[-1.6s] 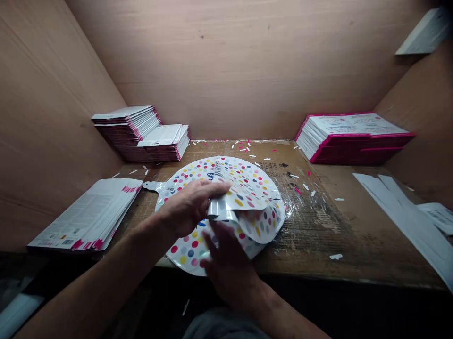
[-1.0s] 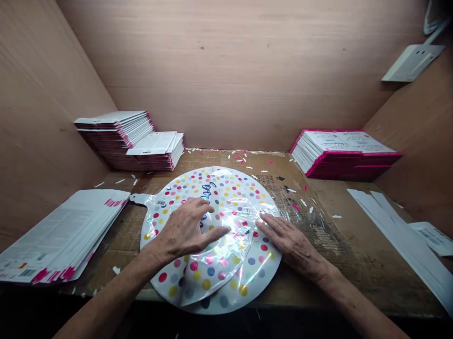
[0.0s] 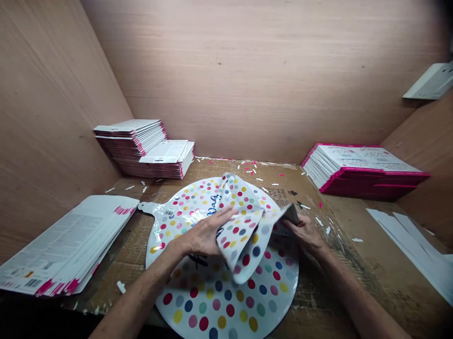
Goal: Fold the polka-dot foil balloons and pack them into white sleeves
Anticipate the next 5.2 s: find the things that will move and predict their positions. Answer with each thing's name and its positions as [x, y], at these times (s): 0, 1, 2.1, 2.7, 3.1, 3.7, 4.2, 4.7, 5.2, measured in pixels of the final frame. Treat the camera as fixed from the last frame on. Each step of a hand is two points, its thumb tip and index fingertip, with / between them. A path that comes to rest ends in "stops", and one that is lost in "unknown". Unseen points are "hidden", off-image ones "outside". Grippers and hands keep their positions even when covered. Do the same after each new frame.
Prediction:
polka-dot foil balloon: [248, 226] [250, 208] [247, 203] [279, 223] [226, 253] [214, 234] [211, 231] [217, 230] [215, 226]
left hand: [232, 244]/[237, 214] [230, 221]/[226, 203] [234, 194]/[228, 186] [239, 204]/[236, 189] [201, 261]/[214, 257] [191, 247]/[190, 228] [190, 241]/[203, 233] [197, 236]/[200, 232] [199, 224]/[194, 225]
right hand: [278, 220]/[280, 225] [270, 204]/[280, 216] [268, 221]/[257, 214] [305, 259]/[293, 258] [241, 309]/[233, 256] [226, 225]/[233, 233] [203, 255]/[200, 254] [232, 225]/[234, 236] [226, 214]/[231, 221]

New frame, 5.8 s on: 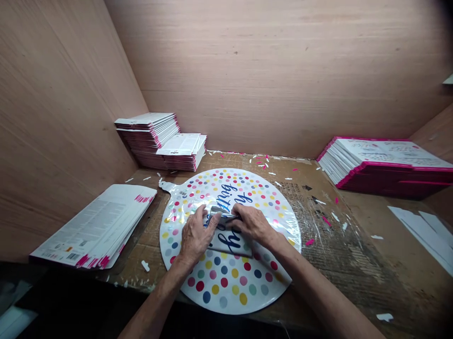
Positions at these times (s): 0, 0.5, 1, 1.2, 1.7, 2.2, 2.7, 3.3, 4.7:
polka-dot foil balloon: [230, 235] [245, 269] [250, 272] [260, 278] [271, 311] [278, 313] [265, 287] [259, 259] hidden
white printed sleeve: [98, 223] [98, 223] [107, 223] [113, 220] [240, 237] [243, 238] [241, 216] [237, 211] [253, 237]
left hand: [218, 213]/[210, 206] [150, 221]/[144, 215] [113, 230]/[108, 230] [117, 222]/[116, 228] [228, 242]/[232, 236] [241, 260]/[235, 249] [234, 245]/[234, 251] [241, 245]/[244, 250] [234, 234]/[273, 241]
right hand: [231, 221]/[233, 218] [239, 244]/[248, 252] [247, 245]/[254, 256] [260, 254]/[264, 264] [265, 278]/[263, 280] [272, 280]/[267, 279] [271, 257]/[272, 238] [271, 233]/[273, 237] [249, 280]/[241, 266]

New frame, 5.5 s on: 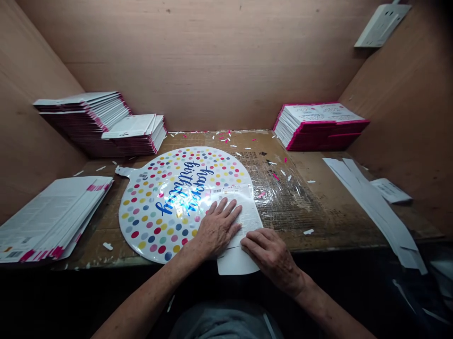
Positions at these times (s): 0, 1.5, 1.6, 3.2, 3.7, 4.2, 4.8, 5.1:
polka-dot foil balloon: [185, 196] [185, 196] [185, 196] [184, 192] [205, 199] [211, 197] [206, 201] [196, 211]
stack of polka-dot foil balloons: [185, 201] [185, 201] [185, 201] [169, 183] [192, 201] stops
white printed sleeve: [236, 234] [250, 220] [253, 217] hidden hidden hidden hidden hidden
left hand: [239, 225]/[242, 209] [234, 232]/[223, 219] [234, 233]/[222, 220] [108, 166]/[105, 163] [180, 218]/[164, 204] [193, 220]/[188, 203] [144, 190]/[146, 190] [147, 217]/[144, 186]
right hand: [245, 245]/[241, 245] [259, 257]/[250, 244] [265, 253]/[255, 244] [235, 173]/[246, 179] [213, 167]/[218, 166] [132, 197]/[138, 189] [152, 188]/[152, 191] [189, 170]/[192, 175]

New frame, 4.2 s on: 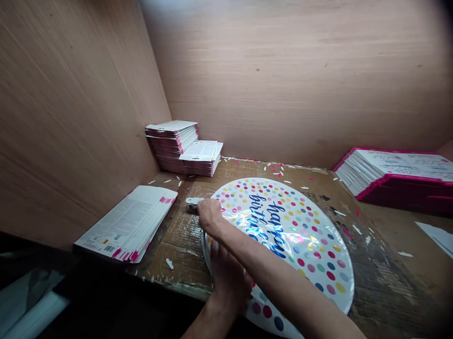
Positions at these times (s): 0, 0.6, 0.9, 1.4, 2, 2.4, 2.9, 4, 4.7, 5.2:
polka-dot foil balloon: [273, 235] [267, 239] [260, 249] [262, 256] [254, 242] [258, 240] [287, 242] [272, 241] [278, 208] [280, 207]
left hand: [250, 256]/[244, 234] [207, 210]/[206, 208] [208, 239]/[206, 205] unknown
right hand: [196, 213]/[200, 206] [214, 209]/[214, 213] [257, 203]/[258, 208] [262, 207]/[266, 212] [289, 217]/[292, 232] [279, 239]/[276, 222] [309, 250]/[294, 226] [309, 246]/[301, 250] [318, 222]/[318, 232] [307, 226]/[310, 212]

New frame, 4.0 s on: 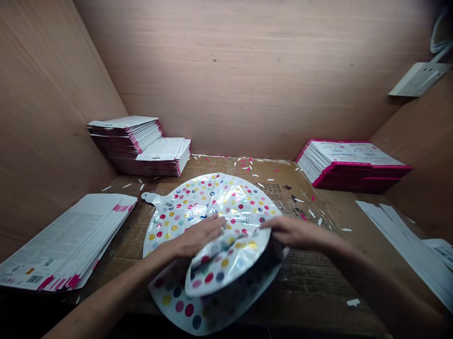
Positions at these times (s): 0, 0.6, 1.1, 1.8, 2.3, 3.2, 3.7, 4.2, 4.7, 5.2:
polka-dot foil balloon: [234, 240] [243, 204] [245, 203] [268, 220] [215, 262] [210, 221] [213, 218] [207, 220] [211, 263] [231, 275]
left hand: [223, 235]/[229, 224] [213, 206]/[209, 210] [229, 202]/[222, 189] [229, 201]/[223, 188] [190, 263]/[201, 257] [186, 228]/[191, 219] [194, 225]/[196, 218] [194, 224]/[189, 220] [201, 229]/[201, 220] [78, 248]/[74, 257]
right hand: [266, 240]/[259, 245] [277, 214]/[279, 223] [269, 219]/[271, 205] [270, 246]/[264, 243] [240, 269]/[226, 248] [193, 242]/[190, 240] [228, 214]/[231, 224] [209, 210]/[213, 203] [206, 241]/[211, 243] [227, 247]/[237, 256]

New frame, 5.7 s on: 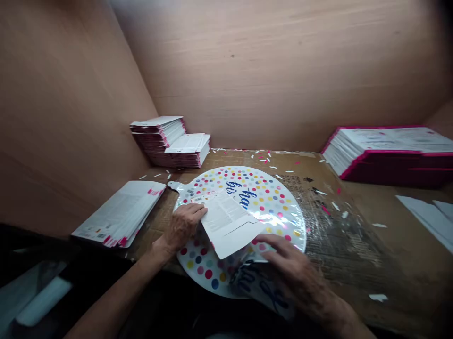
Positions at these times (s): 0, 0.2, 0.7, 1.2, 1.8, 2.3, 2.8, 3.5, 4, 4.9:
polka-dot foil balloon: [262, 282] [259, 300] [259, 274] [246, 243] [244, 221] [241, 230] hidden hidden hidden hidden
white printed sleeve: [228, 221] [227, 220] [232, 211] [224, 193] [220, 190] [212, 195] [234, 211] [269, 256] [273, 262] [266, 240]
left hand: [196, 216]/[206, 212] [205, 212]/[218, 208] [231, 231]/[229, 229] [221, 215]/[222, 221] [228, 209]/[205, 194] [195, 208]/[233, 199] [219, 212]/[252, 217] [270, 253]/[275, 239] [272, 256]/[279, 241] [258, 264]/[249, 262]
right hand: [266, 259]/[254, 257] [257, 267]/[251, 271] [253, 242]/[256, 249] [247, 217]/[251, 218] [243, 225]/[253, 205] [254, 260]/[239, 244] [234, 251]/[227, 236] [281, 277]/[274, 272] [286, 306]/[300, 310] [282, 274]/[280, 267]

